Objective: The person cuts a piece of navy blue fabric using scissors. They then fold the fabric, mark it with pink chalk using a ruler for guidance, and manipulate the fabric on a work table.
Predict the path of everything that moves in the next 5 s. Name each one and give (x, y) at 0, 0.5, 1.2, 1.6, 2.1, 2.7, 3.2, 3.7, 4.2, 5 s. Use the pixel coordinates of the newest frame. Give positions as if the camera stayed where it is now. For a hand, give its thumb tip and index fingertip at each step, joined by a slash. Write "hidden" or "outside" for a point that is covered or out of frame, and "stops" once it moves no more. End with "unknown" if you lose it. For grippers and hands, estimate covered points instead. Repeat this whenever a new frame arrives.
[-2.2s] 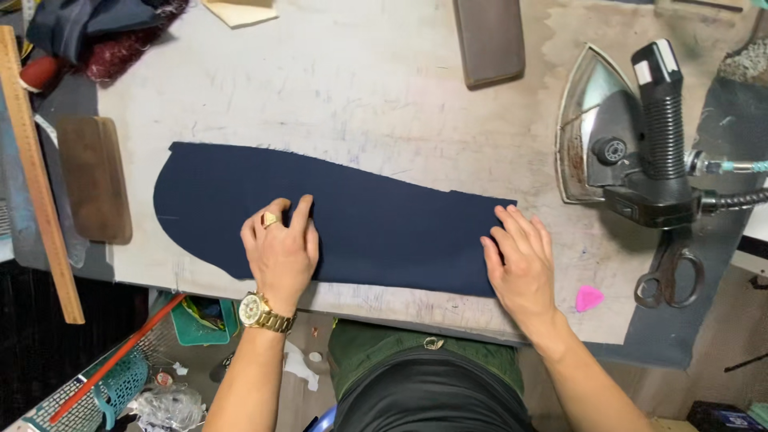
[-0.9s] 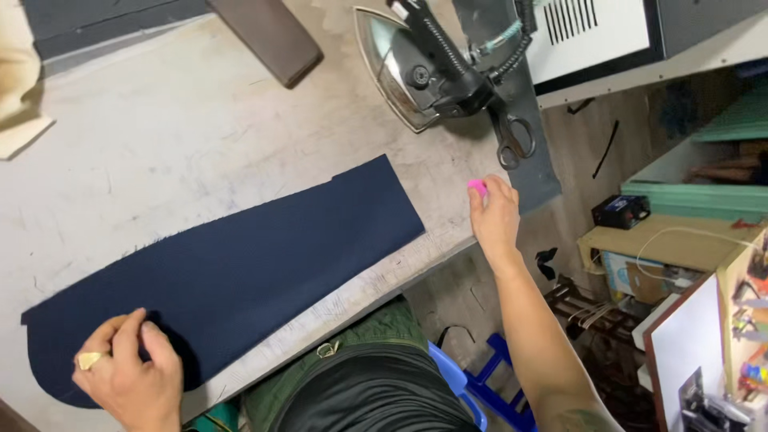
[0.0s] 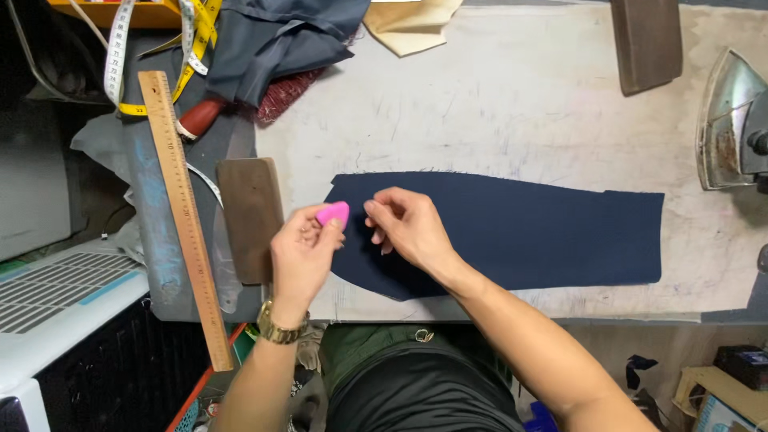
navy blue fabric piece: (498, 234) (475, 225) (460, 220) (490, 231) (522, 230) stops
pink tailor's chalk: (334, 215) (320, 166) (306, 206) (410, 199) (483, 229) (588, 245) (457, 242) (306, 220) (296, 211) (308, 180)
short clear ruler: hidden hidden hidden hidden hidden hidden (393, 200) (361, 202) (345, 194) (343, 187)
left hand: (334, 222)/(331, 207) (325, 180)/(329, 162) (310, 225)/(309, 202) (330, 225)/(321, 231) (330, 193)/(335, 186) outside (387, 218)/(378, 203) (307, 218)/(311, 217) (302, 213)/(307, 210) (322, 192)/(309, 172)
right hand: (367, 206)/(367, 212) (337, 177)/(338, 185) (314, 221)/(313, 216) (420, 197)/(416, 203) (469, 225)/(460, 226) (560, 248)/(546, 235) (450, 244)/(443, 233) (345, 231)/(355, 203) (337, 222)/(346, 189) (336, 215)/(340, 189)

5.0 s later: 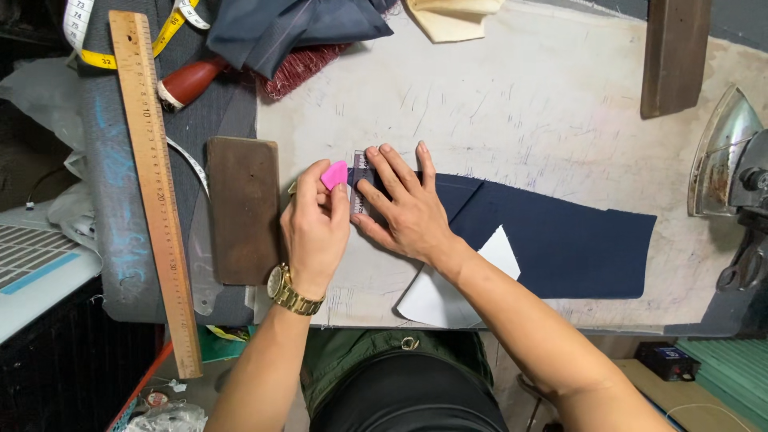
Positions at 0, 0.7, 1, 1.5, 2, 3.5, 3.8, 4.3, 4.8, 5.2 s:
navy blue fabric piece: (522, 240) (522, 240) (522, 240) (522, 240) (522, 240) (527, 230) (557, 256) stops
pink tailor's chalk: (335, 174) (337, 172) (338, 173) (341, 196) (341, 170) (703, 306) (707, 281) (679, 270) (728, 279) outside
wooden ruler: (157, 198) (157, 198) (157, 198) (157, 198) (157, 198) (157, 198) (157, 198) (156, 177) (263, 366) (577, 315)
short clear ruler: (360, 182) (358, 183) (358, 183) (357, 182) (356, 183) outside outside outside outside hidden
left hand: (337, 186)/(326, 162) (338, 183)/(330, 159) (339, 185)/(331, 159) (341, 206)/(339, 181) (338, 178)/(334, 151) (524, 295)/(529, 290) (482, 282)/(486, 275) (184, 240)/(155, 242) (263, 365)/(260, 354) (565, 336)/(540, 312)
right hand: (350, 213)/(358, 184) (351, 212)/(358, 184) (351, 213)/(357, 186) (352, 213)/(358, 186) (352, 215)/(360, 187) (707, 298)/(696, 294) (713, 281)/(700, 278) (681, 269)/(669, 263) (731, 280)/(715, 270) outside

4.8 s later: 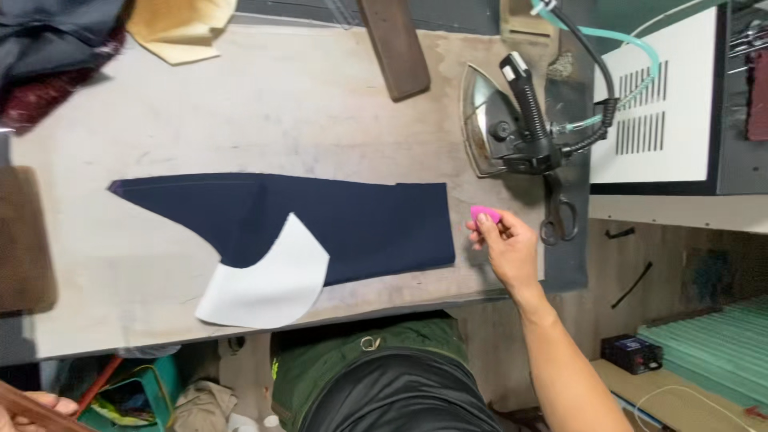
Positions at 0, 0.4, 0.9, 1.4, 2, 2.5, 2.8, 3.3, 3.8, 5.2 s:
pink tailor's chalk: (485, 215) (522, 156) (473, 206) (468, 205) (466, 204) (465, 204) (465, 204) (459, 182) (445, 186) (476, 180)
wooden ruler: (36, 408) (371, 282) (444, 286) (444, 295) (448, 296) (449, 293) (448, 293) (449, 293) (449, 294) (427, 113)
steam iron: (510, 126) (488, 111) (490, 98) stops
left hand: (48, 411)/(54, 401) (378, 308)/(356, 290) (450, 297)/(430, 283) (448, 294)/(430, 283) (449, 296)/(432, 285) (449, 297)/(432, 285) (450, 297)/(432, 286) (448, 297)/(431, 286) (447, 297)/(430, 286) (446, 197)/(449, 186)
right hand: (483, 214)/(477, 210) (520, 155)/(521, 155) (470, 209)/(476, 206) (463, 209)/(468, 204) (462, 208)/(465, 204) (462, 208)/(464, 203) (463, 209)/(465, 204) (461, 188)/(457, 185) (449, 189)/(443, 180) (477, 183)/(474, 180)

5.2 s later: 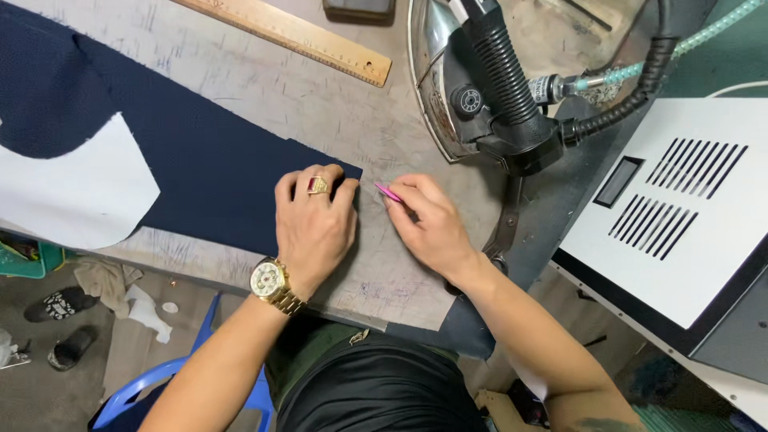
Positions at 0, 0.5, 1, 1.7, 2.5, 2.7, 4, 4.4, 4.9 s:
navy blue fabric piece: (174, 150) (174, 150) (174, 150) (174, 150) (162, 161) (108, 174) outside (48, 28) (12, 15)
pink tailor's chalk: (388, 192) (365, 185) (362, 183) (407, 208) (419, 220) stops
left hand: (341, 194)/(351, 182) (321, 196)/(333, 175) (319, 196)/(331, 175) (353, 204)/(335, 176) (261, 336)/(270, 327) (163, 395)/(179, 353) outside outside (126, 94)/(123, 63)
right hand: (387, 196)/(385, 190) (370, 191)/(366, 183) (367, 188)/(362, 183) (401, 217)/(400, 201) (312, 225)/(306, 238) (256, 228)/(253, 245) (126, 193)/(131, 199) (144, 255)/(147, 264) (92, 257)/(95, 248)

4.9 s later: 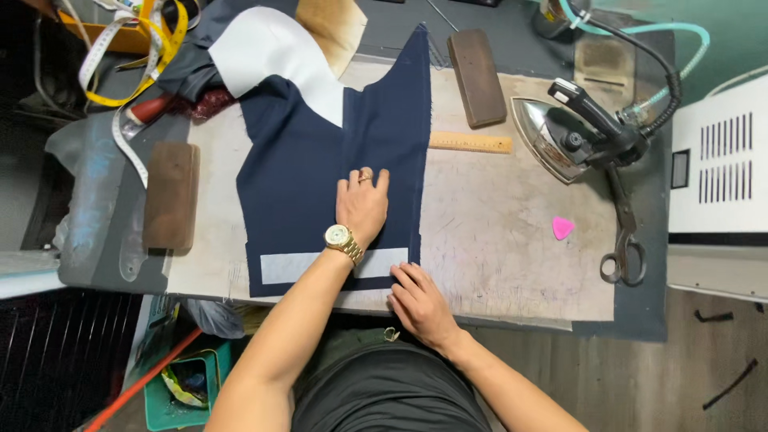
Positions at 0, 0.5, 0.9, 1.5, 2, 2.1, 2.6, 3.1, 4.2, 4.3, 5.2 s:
pink tailor's chalk: (562, 228) (562, 228) (562, 228) (562, 228) (560, 231) (556, 227) (560, 230) (422, 178) (428, 210) (427, 215) (426, 220)
long clear ruler: hidden hidden hidden (123, 83) (84, 180) (82, 214) (389, 250) (392, 267) (398, 300) stops
left hand: (382, 196)/(386, 178) (295, 238)/(294, 221) (102, 168)/(107, 163) (134, 118)/(121, 113) (28, 231)/(39, 220) (34, 291)/(40, 277) (384, 331)/(377, 311) (390, 331)/(379, 305) (402, 322)/(389, 299) stops
right hand: (387, 293)/(390, 286) (356, 264)/(367, 242) (365, 258)/(378, 239) (435, 284)/(446, 274) (543, 245)/(553, 235) (550, 238)/(556, 226) (546, 231)/(555, 227) (417, 184)/(421, 184) (424, 216)/(421, 218) (425, 221)/(420, 222) (427, 226)/(425, 223)

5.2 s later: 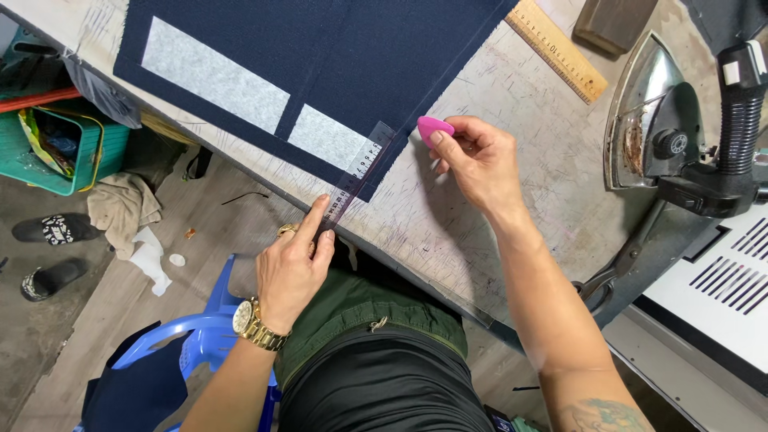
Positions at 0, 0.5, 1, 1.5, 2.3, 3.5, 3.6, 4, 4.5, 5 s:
pink tailor's chalk: (434, 128) (399, 121) (459, 131) (456, 125) (424, 109) (508, 228) (469, 230) (399, 224) (423, 221) (430, 219)
long clear ruler: (337, 208) (337, 205) (389, 124) (387, 142) (385, 135) (373, 148) (372, 154) (376, 151) (379, 146) (379, 144)
left hand: (326, 238)/(326, 198) (325, 236)/(327, 199) (391, 169)/(363, 117) (404, 186)/(391, 135) (402, 183)/(392, 131) (331, 242)/(312, 245) (324, 228)/(298, 219) (352, 198)/(386, 145) stops
right hand: (433, 137)/(433, 130) (400, 126)/(400, 119) (454, 137)/(454, 139) (434, 143)/(434, 147) (408, 125)/(411, 111) (469, 226)/(467, 225) (431, 230)/(429, 229) (365, 221)/(362, 217) (383, 220)/(380, 214) (387, 220)/(386, 212)

